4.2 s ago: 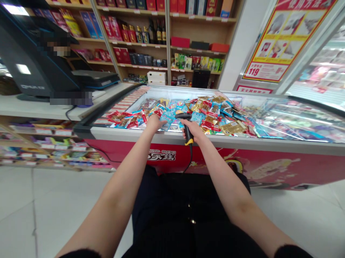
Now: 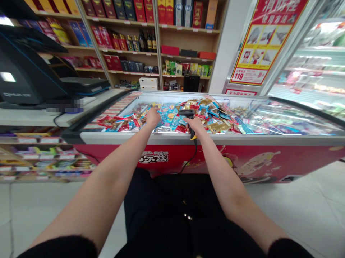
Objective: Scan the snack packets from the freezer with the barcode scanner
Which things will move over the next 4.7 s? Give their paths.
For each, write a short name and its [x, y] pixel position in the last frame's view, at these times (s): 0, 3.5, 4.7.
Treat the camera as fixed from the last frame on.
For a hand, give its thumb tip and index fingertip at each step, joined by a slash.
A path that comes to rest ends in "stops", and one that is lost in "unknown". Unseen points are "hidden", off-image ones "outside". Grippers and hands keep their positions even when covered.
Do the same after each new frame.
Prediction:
black and yellow barcode scanner: [190, 118] [184, 118] [173, 116]
blue snack packet: hidden [145, 123] [148, 110]
left hand: [157, 115]/[160, 110] [149, 116]/[144, 114] [149, 111]/[148, 111]
right hand: [183, 119]/[186, 122] [177, 120]/[181, 123] [166, 119]/[170, 120]

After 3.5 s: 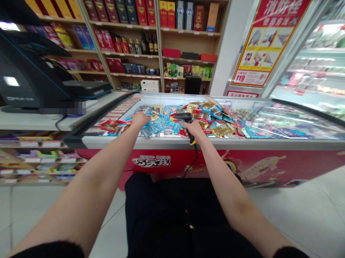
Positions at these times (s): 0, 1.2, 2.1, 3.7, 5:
black and yellow barcode scanner: [188, 122] [176, 120] [179, 120] [188, 120] [179, 120]
blue snack packet: [148, 126] [151, 113] [158, 113] hidden hidden
blue snack packet: hidden hidden hidden [151, 124] [158, 114]
left hand: [151, 119]/[146, 117] [152, 115]/[151, 114] [160, 116]/[159, 114] unknown
right hand: [180, 124]/[184, 127] [169, 123]/[173, 124] [173, 123]/[176, 127] [181, 122]/[185, 126] [173, 122]/[175, 126]

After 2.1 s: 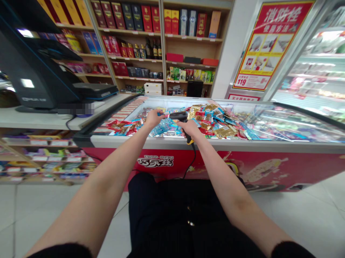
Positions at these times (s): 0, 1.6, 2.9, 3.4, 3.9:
black and yellow barcode scanner: [183, 120] [191, 121] [183, 121] stops
blue snack packet: hidden [156, 124] [163, 115] stops
right hand: [177, 124]/[181, 127] [185, 123]/[189, 127] [177, 123]/[179, 127] [177, 127]/[179, 130] [177, 127]/[180, 130]

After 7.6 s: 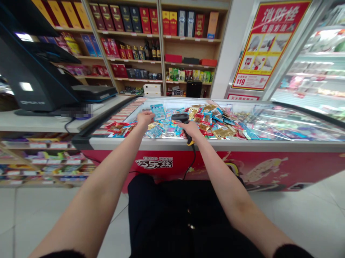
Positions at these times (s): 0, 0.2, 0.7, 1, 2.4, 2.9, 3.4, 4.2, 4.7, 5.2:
black and yellow barcode scanner: [184, 122] [187, 121] [189, 121] [188, 121] [202, 122] [187, 123] [179, 123] stops
blue snack packet: [158, 112] [165, 111] [168, 113] [168, 112] [184, 117] hidden hidden hidden hidden hidden
blue snack packet: hidden hidden hidden hidden hidden [156, 131] [158, 129] [160, 125] [161, 120] [160, 118]
left hand: [157, 116]/[153, 114] [164, 116]/[160, 115] [165, 116]/[163, 115] [166, 116]/[163, 115] [177, 118]/[179, 116] [159, 128]/[157, 125] [158, 131]/[153, 125] [160, 123]/[155, 121] stops
right hand: [178, 124]/[181, 127] [179, 123]/[183, 127] [181, 124]/[185, 128] [182, 124]/[185, 129] [195, 123]/[198, 126] [180, 126]/[183, 129] [173, 126]/[175, 128] [174, 124]/[177, 127] stops

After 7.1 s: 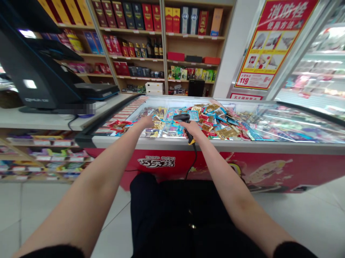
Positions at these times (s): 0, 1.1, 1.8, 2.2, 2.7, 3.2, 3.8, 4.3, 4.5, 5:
black and yellow barcode scanner: [186, 122] [184, 122] [186, 119] [188, 119] [191, 118] [207, 117] [204, 119] [190, 119] [184, 121] [182, 122]
gold snack packet: [156, 125] [163, 121] [165, 117] [166, 116] [169, 115] [181, 110] [187, 111] hidden hidden hidden
left hand: [152, 127]/[154, 124] [160, 126]/[159, 122] [165, 119]/[159, 120] [166, 120]/[161, 119] [168, 119]/[163, 118] [182, 113]/[178, 111] [172, 120]/[172, 117] [164, 123]/[161, 126] [160, 125]/[157, 126] [159, 130]/[155, 124]
right hand: [180, 123]/[183, 127] [177, 123]/[180, 127] [179, 121]/[182, 125] [180, 121]/[184, 125] [184, 120]/[188, 124] [200, 118]/[203, 123] [197, 120]/[200, 124] [183, 122]/[186, 125] [178, 123]/[180, 125] [175, 124]/[179, 127]

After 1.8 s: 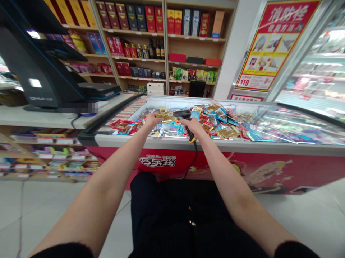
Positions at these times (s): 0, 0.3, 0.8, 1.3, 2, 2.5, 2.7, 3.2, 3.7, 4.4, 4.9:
black and yellow barcode scanner: [187, 118] [188, 118] [192, 118] [207, 117] [205, 119] [190, 119] [185, 120] [183, 122] [185, 121] [185, 121] [196, 120]
gold snack packet: [166, 117] [167, 116] [170, 115] [182, 110] [188, 111] hidden hidden hidden hidden hidden hidden
blue snack packet with picture: hidden hidden hidden hidden hidden hidden [160, 128] [161, 126] [165, 124] [166, 120] [178, 115]
left hand: [166, 119]/[160, 119] [167, 119]/[162, 119] [169, 118]/[165, 118] [183, 113]/[179, 111] [173, 119]/[173, 117] [165, 123]/[162, 126] [161, 124]/[158, 125] [160, 129]/[157, 124] [161, 127]/[163, 122] [162, 124]/[163, 118] unknown
right hand: [180, 120]/[183, 125] [181, 120]/[185, 124] [185, 120]/[189, 124] [200, 118]/[203, 122] [197, 120]/[201, 124] [184, 121]/[187, 124] [179, 122]/[181, 125] [176, 123]/[180, 126] [179, 123]/[181, 126] [180, 124]/[183, 128] [189, 122]/[193, 125]

